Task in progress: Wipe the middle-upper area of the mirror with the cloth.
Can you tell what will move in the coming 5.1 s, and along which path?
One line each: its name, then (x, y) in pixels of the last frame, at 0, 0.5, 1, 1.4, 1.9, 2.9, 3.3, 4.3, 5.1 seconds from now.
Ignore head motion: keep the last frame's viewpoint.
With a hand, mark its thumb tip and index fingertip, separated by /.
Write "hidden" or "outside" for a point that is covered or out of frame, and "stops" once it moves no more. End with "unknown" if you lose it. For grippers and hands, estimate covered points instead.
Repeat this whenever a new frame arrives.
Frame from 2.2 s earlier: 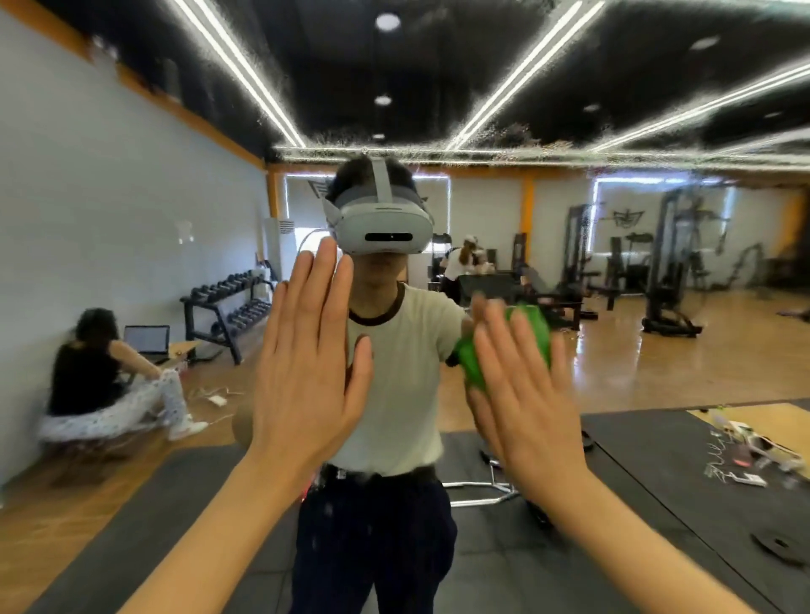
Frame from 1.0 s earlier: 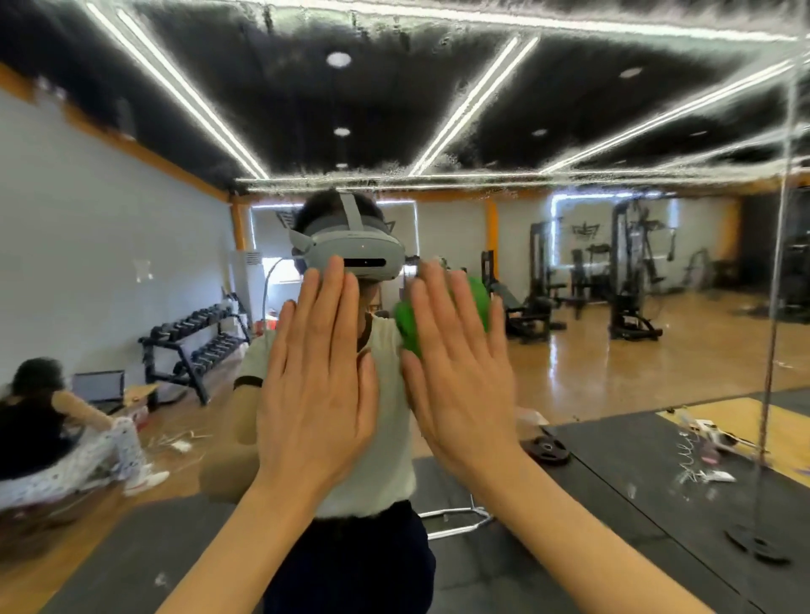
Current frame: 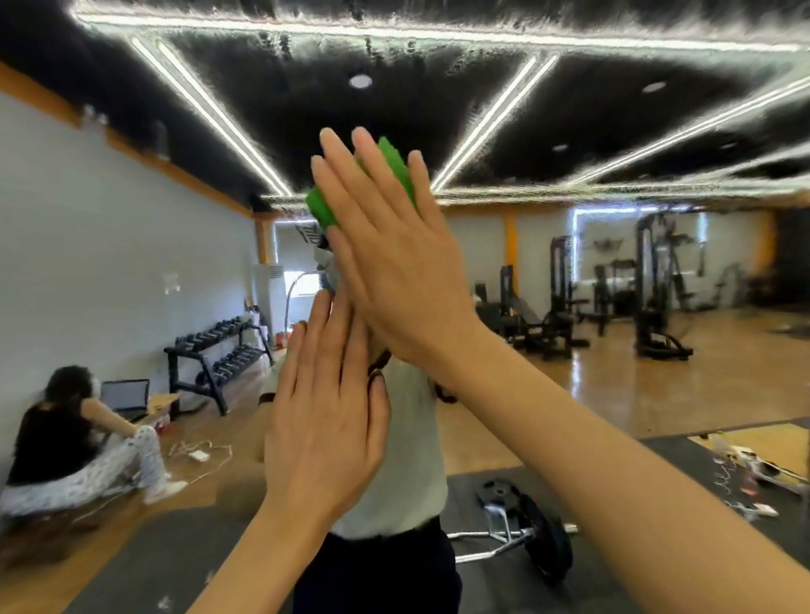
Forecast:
folded green cloth: (363, 187) (448, 333) (471, 394) (506, 412) (525, 422) (585, 371) (676, 343) (678, 409) (791, 339)
left hand: (370, 360)/(348, 293) (371, 362)/(347, 288) (370, 363)/(347, 287) (428, 401)/(433, 328) (446, 407)/(437, 334) (552, 387)/(547, 314) (535, 381)/(540, 314) (634, 401)/(634, 330) (656, 409)/(646, 346)
right hand: (347, 222)/(337, 153) (431, 365)/(431, 299) (449, 423)/(457, 364) (479, 431)/(501, 375) (499, 435)/(522, 378) (555, 404)/(561, 348) (640, 355)/(671, 302) (643, 443)/(665, 385) (769, 346)/(785, 299)

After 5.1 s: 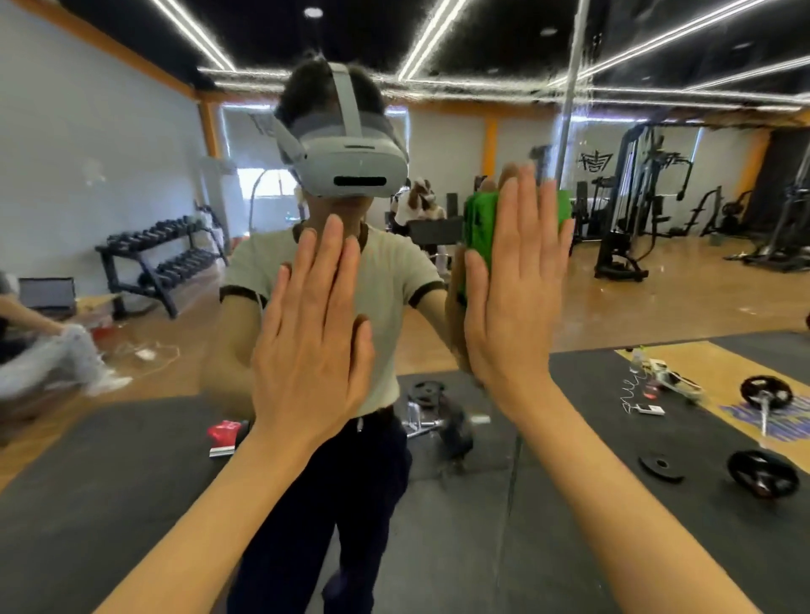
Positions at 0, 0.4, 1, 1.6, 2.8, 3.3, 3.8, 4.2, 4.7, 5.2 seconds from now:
folded green cloth: (514, 232) (498, 357) (509, 289) (424, 444) (367, 333) (357, 402) (364, 464) (256, 438) (203, 467) (258, 458)
left hand: (355, 305)/(336, 230) (342, 324)/(327, 246) (265, 401)/(226, 339) (266, 399)/(225, 340) (170, 409)/(120, 347) (172, 408)/(122, 349) (174, 409)/(124, 348) (166, 420)/(127, 350) (11, 433)/outside (15, 435)/outside
right hand: (485, 238)/(523, 183) (471, 368)/(493, 310) (479, 301)/(514, 249) (397, 467)/(408, 426) (324, 350)/(359, 298) (340, 422)/(339, 375) (343, 485)/(351, 433) (228, 461)/(240, 409) (190, 482)/(183, 434) (246, 457)/(255, 406)

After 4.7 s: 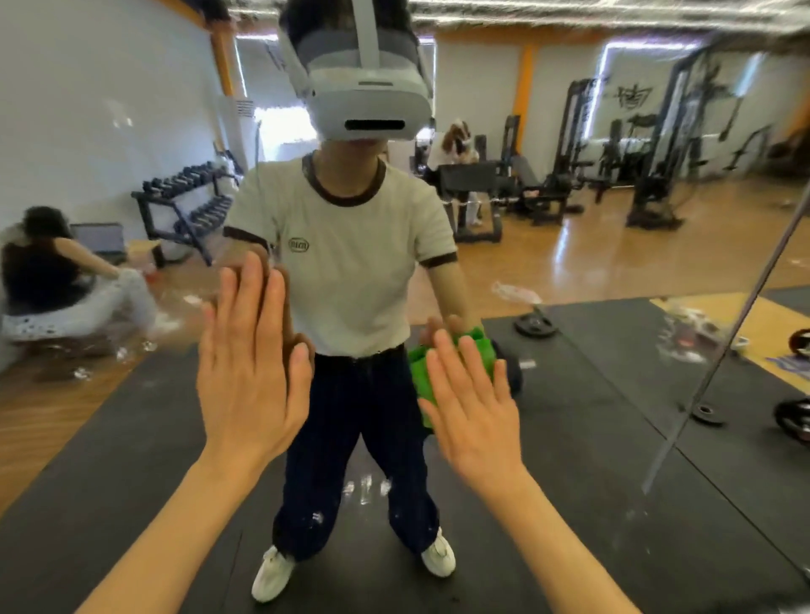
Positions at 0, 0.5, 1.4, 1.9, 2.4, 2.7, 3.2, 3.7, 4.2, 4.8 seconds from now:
folded green cloth: (453, 368) (512, 359) (535, 226) (551, 259) (424, 341) (376, 370) (390, 358) (299, 343) (128, 312) (150, 287)
left hand: (296, 331)/(264, 262) (295, 333)/(262, 265) (298, 335)/(257, 260) (165, 323)/(109, 249) (166, 321)/(101, 249) (168, 321)/(109, 249) (131, 333)/(70, 258) outside outside (3, 358)/outside
right hand: (429, 384)/(443, 337) (485, 361)/(512, 311) (505, 235)/(565, 169) (530, 256)/(590, 205) (396, 356)/(416, 301) (364, 395)/(344, 352) (373, 381)/(367, 330) (277, 361)/(283, 299) (123, 340)/(77, 270) (157, 303)/(118, 236)

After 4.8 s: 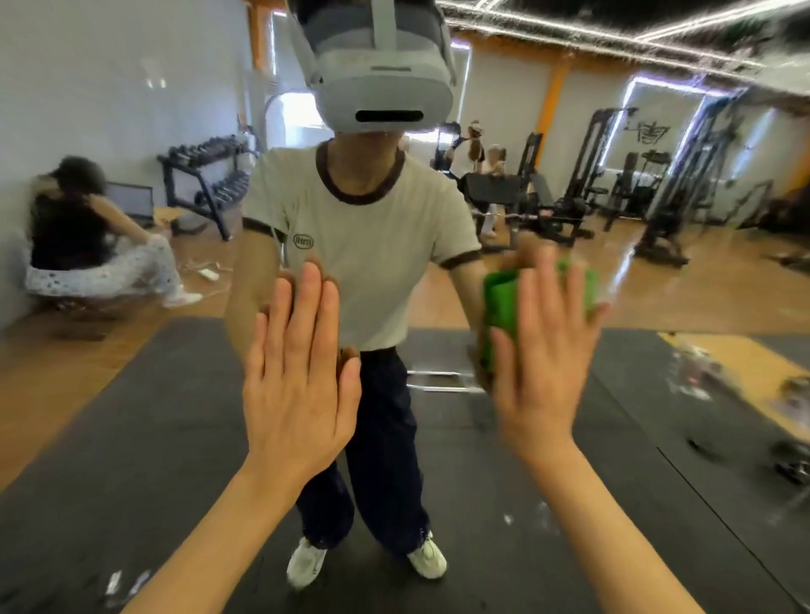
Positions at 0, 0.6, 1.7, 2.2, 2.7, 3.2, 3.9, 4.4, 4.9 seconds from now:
folded green cloth: (538, 304) (440, 410) (549, 361) (461, 396) (454, 390) (456, 370) (178, 228) (252, 344) (233, 397)
left hand: (349, 347)/(322, 278) (348, 346)/(317, 279) (342, 343)/(301, 274) (229, 356)/(183, 277) (197, 362)/(144, 288) (190, 361)/(143, 289) (171, 373)/(125, 286) (65, 373)/(0, 299) (82, 377)/outside
right hand: (503, 314)/(552, 259) (410, 428)/(424, 391) (515, 371)/(557, 324) (432, 412)/(452, 369) (416, 403)/(437, 354) (424, 378)/(463, 322) (171, 264)/(125, 175) (251, 382)/(200, 333) (231, 424)/(172, 386)

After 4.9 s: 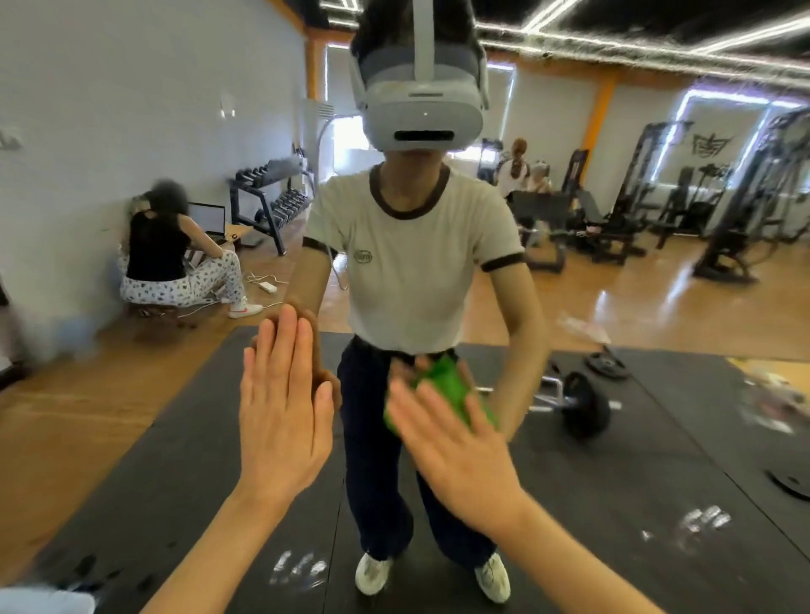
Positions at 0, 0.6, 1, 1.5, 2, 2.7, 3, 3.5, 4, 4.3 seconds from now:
folded green cloth: (438, 399) (424, 430) (671, 372) (598, 382) (495, 347) (328, 464) (278, 321) (271, 319) (259, 337) (303, 487)
left hand: (321, 376)/(296, 311) (320, 374)/(296, 312) (322, 373)/(289, 313) (325, 372)/(289, 312) (214, 382)/(192, 310) (209, 371)/(177, 311) (204, 374)/(170, 312) (206, 438)/(187, 394) (205, 443)/(191, 394) (236, 444)/(225, 398)
right hand: (426, 423)/(399, 386) (412, 464)/(372, 430) (632, 385)/(663, 337) (569, 403)/(592, 360) (462, 363)/(491, 312) (322, 493)/(284, 459) (262, 345)/(251, 293) (262, 338)/(244, 294) (245, 358)/(236, 307) (301, 496)/(270, 481)

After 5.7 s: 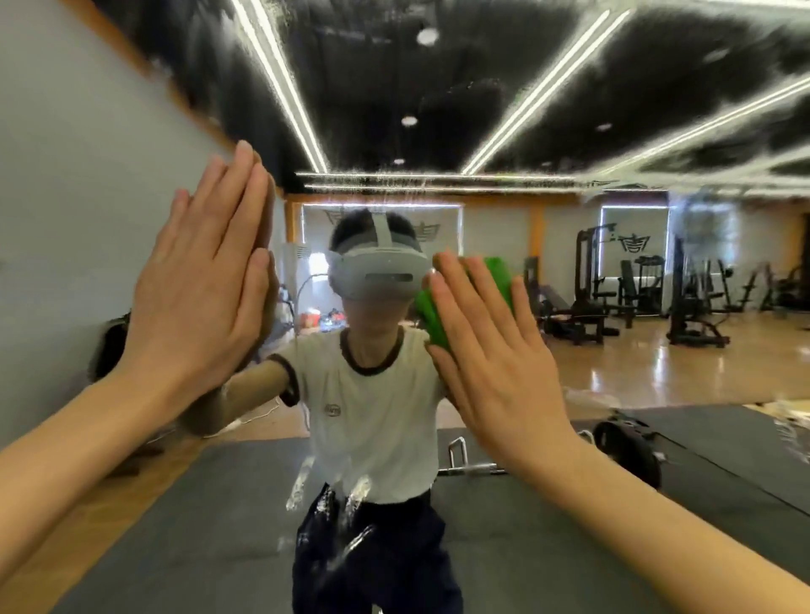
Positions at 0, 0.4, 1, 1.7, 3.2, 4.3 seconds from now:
folded green cloth: (466, 301) (516, 281) (593, 251) (635, 166) (780, 282) (738, 322)
left hand: (257, 239)/(248, 155) (255, 243)/(249, 167) (283, 249)/(282, 159) (542, 226)/(520, 146) (692, 302)/(690, 227) (702, 302)/(697, 223)

